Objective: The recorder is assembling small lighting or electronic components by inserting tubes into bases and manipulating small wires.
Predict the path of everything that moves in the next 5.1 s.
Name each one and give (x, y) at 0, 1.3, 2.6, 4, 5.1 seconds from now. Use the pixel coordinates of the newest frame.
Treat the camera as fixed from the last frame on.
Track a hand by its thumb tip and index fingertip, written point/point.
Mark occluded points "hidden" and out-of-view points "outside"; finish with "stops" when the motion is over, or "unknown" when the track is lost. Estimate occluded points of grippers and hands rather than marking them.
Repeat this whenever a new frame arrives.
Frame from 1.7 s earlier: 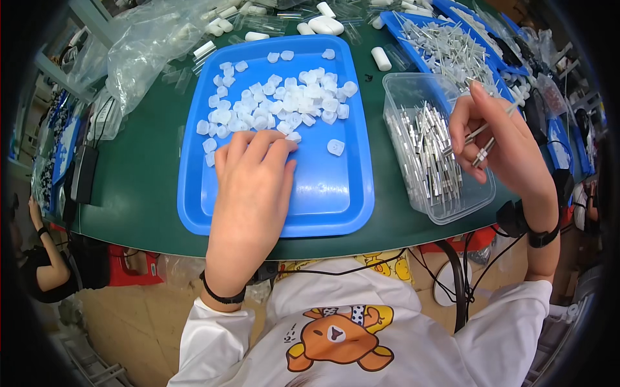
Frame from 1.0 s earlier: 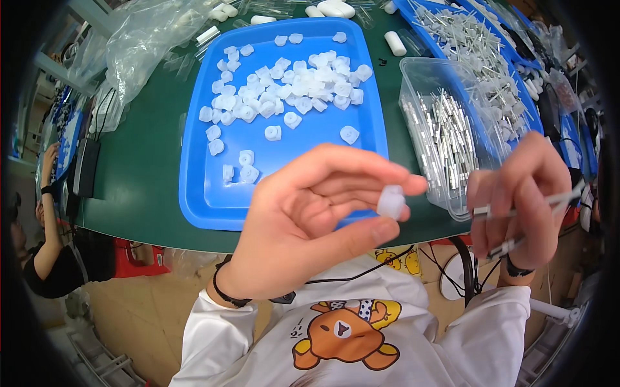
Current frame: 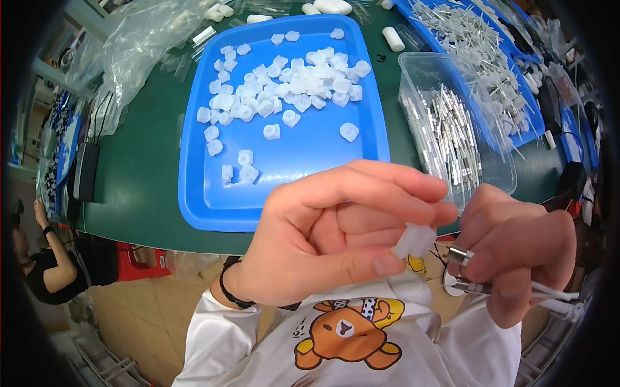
translucent white plastic base: (415, 241) (417, 243) (421, 228) (428, 249) hidden
thin tube with metal end: (499, 270) (490, 270) (459, 194) (471, 211) hidden
thin tube with metal end: (513, 292) (503, 287) (481, 221) (485, 244) (542, 166)
left hand: (407, 275)/(398, 214) (409, 236)/(399, 226) (401, 257)/(393, 202) (403, 248)/(402, 222) (267, 163)/(263, 150)
right hand: (506, 295)/(496, 254) (491, 282)/(470, 257) (454, 166)/(443, 200) (461, 181)/(449, 220) (558, 109)/(525, 165)

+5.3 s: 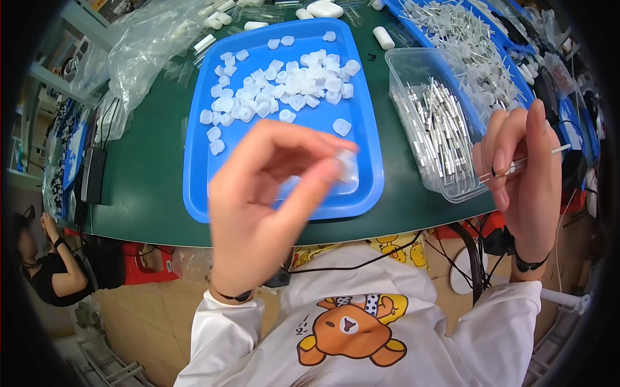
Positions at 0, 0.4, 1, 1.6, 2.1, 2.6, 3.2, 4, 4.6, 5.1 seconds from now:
thin tube with metal end: (523, 164) (518, 178) (490, 247) (487, 254) (491, 252) (501, 245) (498, 259) (500, 255) (493, 244) (488, 218)
translucent white plastic base: (346, 165) (398, 203) (404, 237) (408, 228) (405, 221) (405, 223) (403, 233) (408, 250) (404, 244) (409, 242)
left hand: (326, 162)/(323, 151) (384, 211)/(403, 183) (399, 270)/(378, 201) (405, 260)/(371, 202) (395, 259)/(370, 194) (390, 253)/(378, 193) (392, 237)/(371, 226) (405, 263)/(380, 238) (400, 251)/(379, 239) (401, 260)/(379, 236)
right hand: (532, 101)/(506, 165) (512, 134)/(483, 179) (445, 294)/(447, 246) (436, 286)/(445, 230) (437, 263)/(444, 227) (432, 242)/(445, 222) (414, 270)/(433, 233) (453, 284)/(447, 244) (428, 245)/(438, 231) (460, 246)/(457, 210)

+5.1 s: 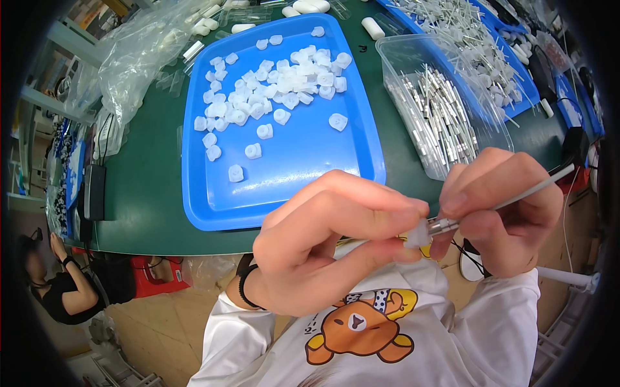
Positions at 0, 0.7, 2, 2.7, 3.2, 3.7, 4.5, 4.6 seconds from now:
thin tube with metal end: (499, 204) (445, 167) (458, 166) (495, 253) hidden hidden hidden hidden
translucent white plastic base: (418, 235) (412, 225) (420, 231) (418, 315) hidden hidden hidden hidden
left hand: (410, 254)/(385, 230) (399, 255)/(385, 208) (404, 252)/(391, 212) (397, 299)/(397, 279) (256, 159)/(245, 135) (259, 156)/(254, 144) stops
right hand: (472, 236)/(465, 197) (438, 146)/(424, 190) (445, 157)/(432, 192) (450, 283)/(444, 269) (517, 50)/(535, 69) (471, 140)/(481, 138) (456, 153)/(478, 161) (456, 153)/(476, 161)

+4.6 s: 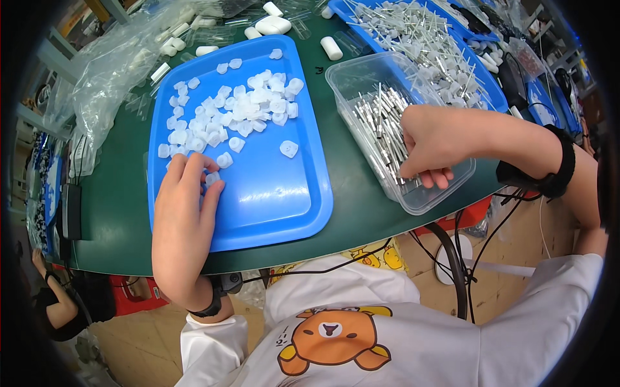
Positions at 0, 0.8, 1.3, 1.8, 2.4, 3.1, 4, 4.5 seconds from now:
bunch of thin tubes with metal ends: hidden (419, 144) (435, 147) (424, 113) (335, 210) (344, 157) (318, 175) (330, 207)
thin tube with metal end: hidden hidden hidden hidden (302, 208) (240, 157) (307, 190) (311, 203)
left hand: (213, 184)/(209, 171) (215, 185)/(211, 174) (215, 185)/(211, 174) (214, 177)/(201, 163) (275, 207)/(287, 172) (253, 211)/(246, 154) (303, 222)/(291, 196) (319, 249)/(306, 221)
right hand: (411, 173)/(432, 179) (455, 157)/(477, 155) (475, 152)/(484, 145) (458, 155)/(452, 148) (364, 261)/(350, 247) (359, 229)/(346, 221) (344, 217)/(325, 200) (337, 256)/(310, 221)

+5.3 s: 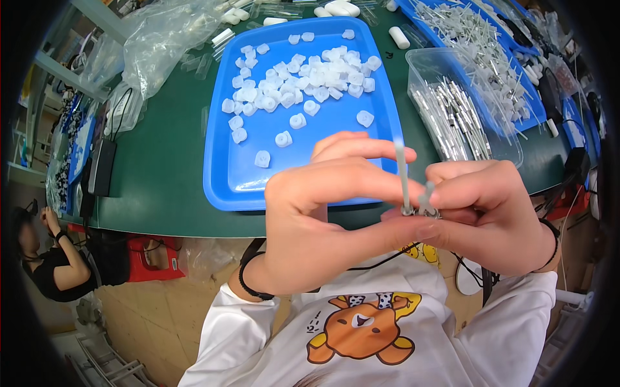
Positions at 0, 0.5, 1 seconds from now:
bunch of thin tubes with metal ends: (427, 200) (445, 248) (480, 187)
thin tube with metal end: (403, 181) (430, 252) (406, 222)
left hand: (409, 236)/(410, 201) (423, 244)/(425, 231) (412, 233)/(416, 209)
right hand: (424, 237)/(408, 212) (434, 242)/(415, 221) (421, 240)/(426, 224)

